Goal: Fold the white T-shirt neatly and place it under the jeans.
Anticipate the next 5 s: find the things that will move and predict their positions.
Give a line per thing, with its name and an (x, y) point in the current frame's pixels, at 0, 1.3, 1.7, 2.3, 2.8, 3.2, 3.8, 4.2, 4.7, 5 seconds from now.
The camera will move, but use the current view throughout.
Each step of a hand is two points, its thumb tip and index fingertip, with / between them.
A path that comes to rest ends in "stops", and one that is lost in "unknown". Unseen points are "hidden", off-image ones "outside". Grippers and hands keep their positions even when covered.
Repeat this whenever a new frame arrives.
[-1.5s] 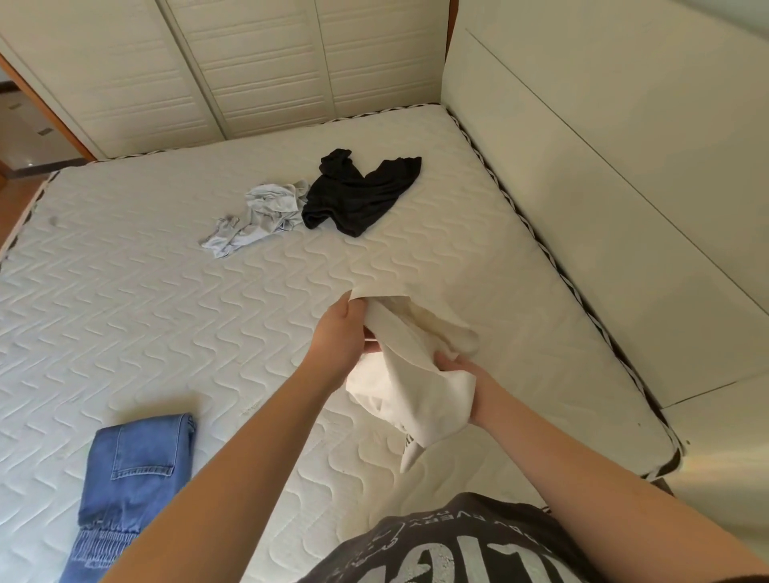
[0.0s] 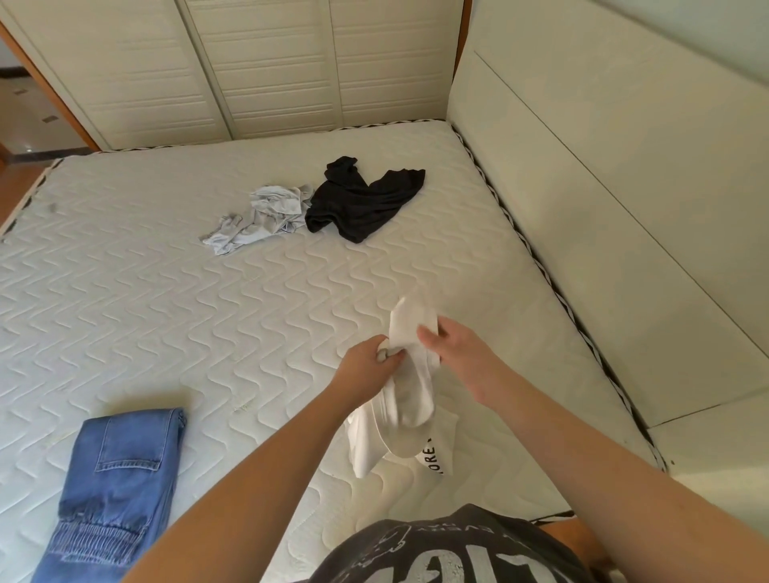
white T-shirt with black lettering: (405, 391) (381, 217) (399, 305) (393, 373) (383, 367) (379, 361) (356, 337) (370, 299) (383, 245) (403, 218)
left hand: (401, 350)/(394, 361) (176, 101)/(190, 101) (240, 319)/(248, 318) (305, 402)/(319, 389) (361, 334)/(382, 315) (356, 336)/(358, 346) (354, 346)/(371, 345) (316, 267)/(321, 274) (204, 109)/(198, 108) (181, 121)/(170, 119)
right hand: (414, 327)/(409, 326) (613, 104)/(598, 86) (550, 303)/(538, 291) (477, 381)/(467, 370) (374, 361)/(385, 362) (390, 330)/(388, 342) (381, 326)/(374, 342) (465, 218)/(468, 238) (601, 68)/(582, 83) (634, 96)/(614, 100)

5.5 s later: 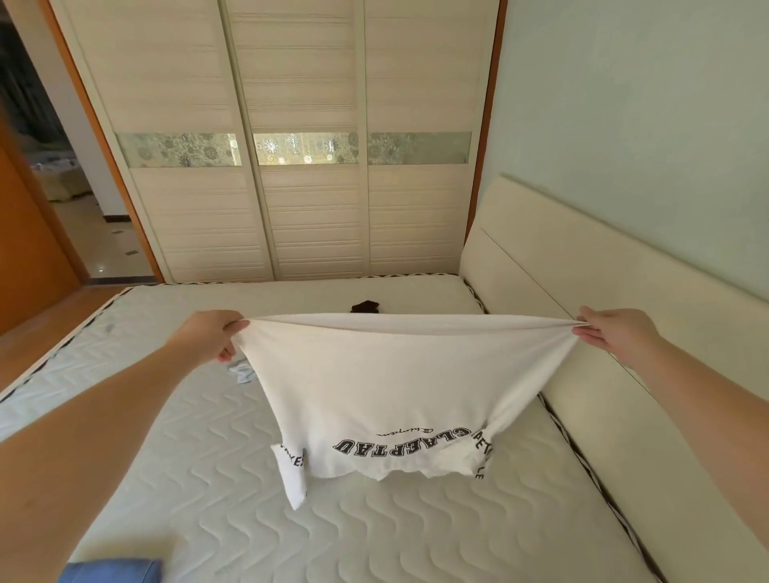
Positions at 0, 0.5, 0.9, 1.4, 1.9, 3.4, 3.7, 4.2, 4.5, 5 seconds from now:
white T-shirt with black lettering: (396, 391) (400, 483) (399, 509) (391, 383) (379, 288) (402, 567) (403, 573) (403, 573) (403, 573) (406, 554)
left hand: (243, 322)/(245, 328) (250, 435)/(238, 432) (236, 520)/(237, 516) (255, 301)/(256, 300) (251, 205)/(249, 203) outside outside (408, 551)/(404, 531) (441, 494)/(438, 474) (452, 473)/(452, 455)
right hand: (580, 311)/(577, 321) (566, 458)/(576, 462) (564, 500)/(559, 498) (529, 314)/(525, 314) (522, 224)/(521, 221) outside outside (510, 552)/(525, 544) (515, 506)/(524, 499) (499, 485)/(498, 488)

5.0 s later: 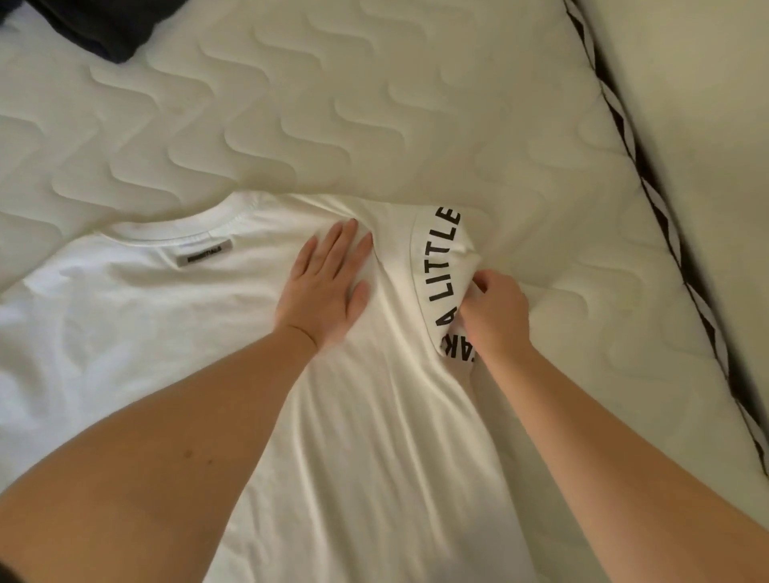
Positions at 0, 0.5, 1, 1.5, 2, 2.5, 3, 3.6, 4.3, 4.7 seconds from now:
white T-shirt with black lettering: (276, 445) (272, 447) (277, 435) (273, 443) (273, 439) (264, 452) (271, 440) (272, 436) (273, 443) (261, 450)
right hand: (464, 288)/(461, 302) (524, 332)/(529, 359) (518, 215)/(517, 248) (503, 272)/(506, 294) (585, 268)/(559, 279) (528, 322)/(533, 336) (455, 237)/(475, 210) (454, 210)/(491, 226) (559, 239)/(574, 256) (451, 388)/(477, 362)

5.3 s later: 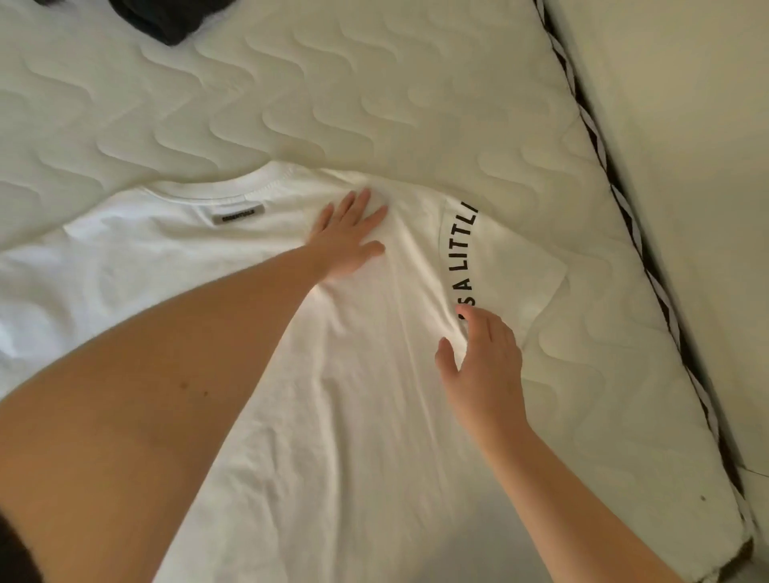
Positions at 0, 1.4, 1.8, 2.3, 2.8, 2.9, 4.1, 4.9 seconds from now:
white T-shirt with black lettering: (276, 403) (256, 405) (245, 417) (220, 420) (240, 418) (239, 414) (242, 424) (264, 427)
left hand: (377, 243)/(380, 203) (2, 293)/outside (11, 340)/(22, 304) outside outside outside outside outside
right hand: (447, 344)/(456, 310) (108, 264)/(115, 219) (110, 262)/(115, 219) (104, 263)/(113, 217) (110, 264)/(115, 217) (111, 264)/(114, 218) (71, 271)/(71, 220) outside/(33, 448)

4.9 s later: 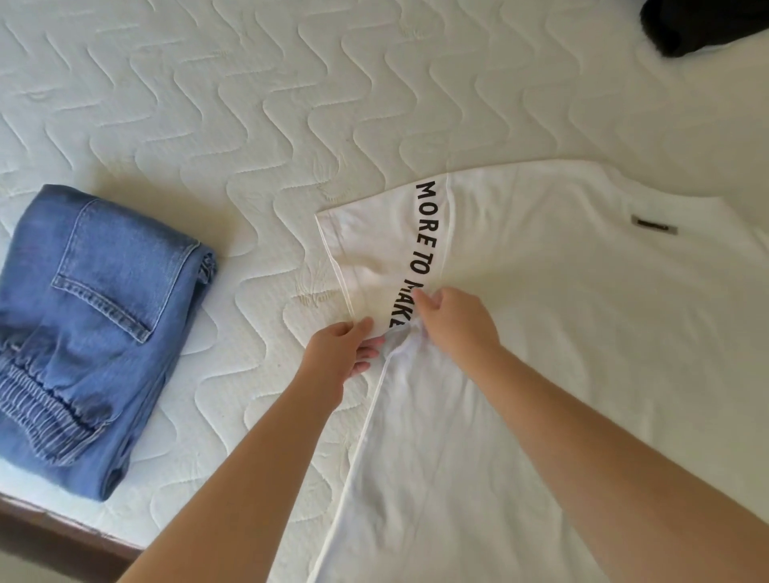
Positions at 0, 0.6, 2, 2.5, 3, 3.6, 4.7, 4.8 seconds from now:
white T-shirt with black lettering: (577, 409) (588, 413) (596, 394) (675, 403) (667, 398) (671, 402) (667, 453) (669, 458)
left hand: (369, 321)/(376, 331) (404, 315)/(408, 323) (428, 212)/(423, 216) (655, 205)/(639, 202) (523, 216)/(529, 199) (575, 205)/(553, 187) (476, 484)/(470, 478) (500, 501)/(490, 487)
right hand: (415, 291)/(432, 317) (453, 304)/(441, 299) (380, 306)/(410, 230) (611, 273)/(597, 293) (594, 324)/(590, 314) (639, 342)/(635, 334) (525, 377)/(534, 367) (513, 399)/(512, 398)

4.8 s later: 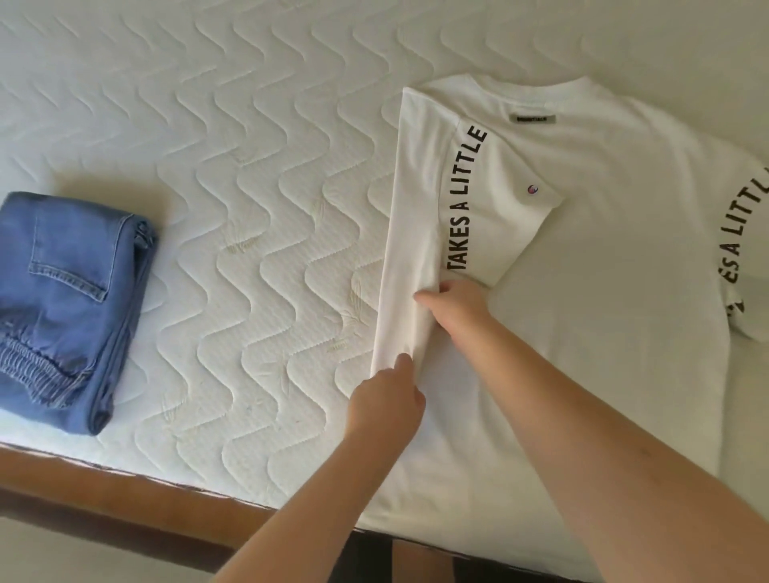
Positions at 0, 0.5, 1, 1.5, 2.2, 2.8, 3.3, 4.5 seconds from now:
white T-shirt with black lettering: (553, 315) (551, 308) (553, 307) (552, 316) (551, 319) (549, 315) (548, 309) (547, 282)
left hand: (411, 381)/(403, 372) (378, 409)/(361, 407) (356, 415)/(362, 419) (386, 464)/(384, 451) (359, 486)/(363, 519) (367, 409)/(366, 412) (373, 419)/(363, 421) (450, 222)/(441, 183)
right hand: (417, 296)/(420, 297) (424, 389)/(437, 397) (410, 452)/(420, 456) (413, 492)/(421, 498) (415, 508)/(417, 523) (415, 427)/(427, 446) (421, 387)/(439, 417) (513, 191)/(513, 177)

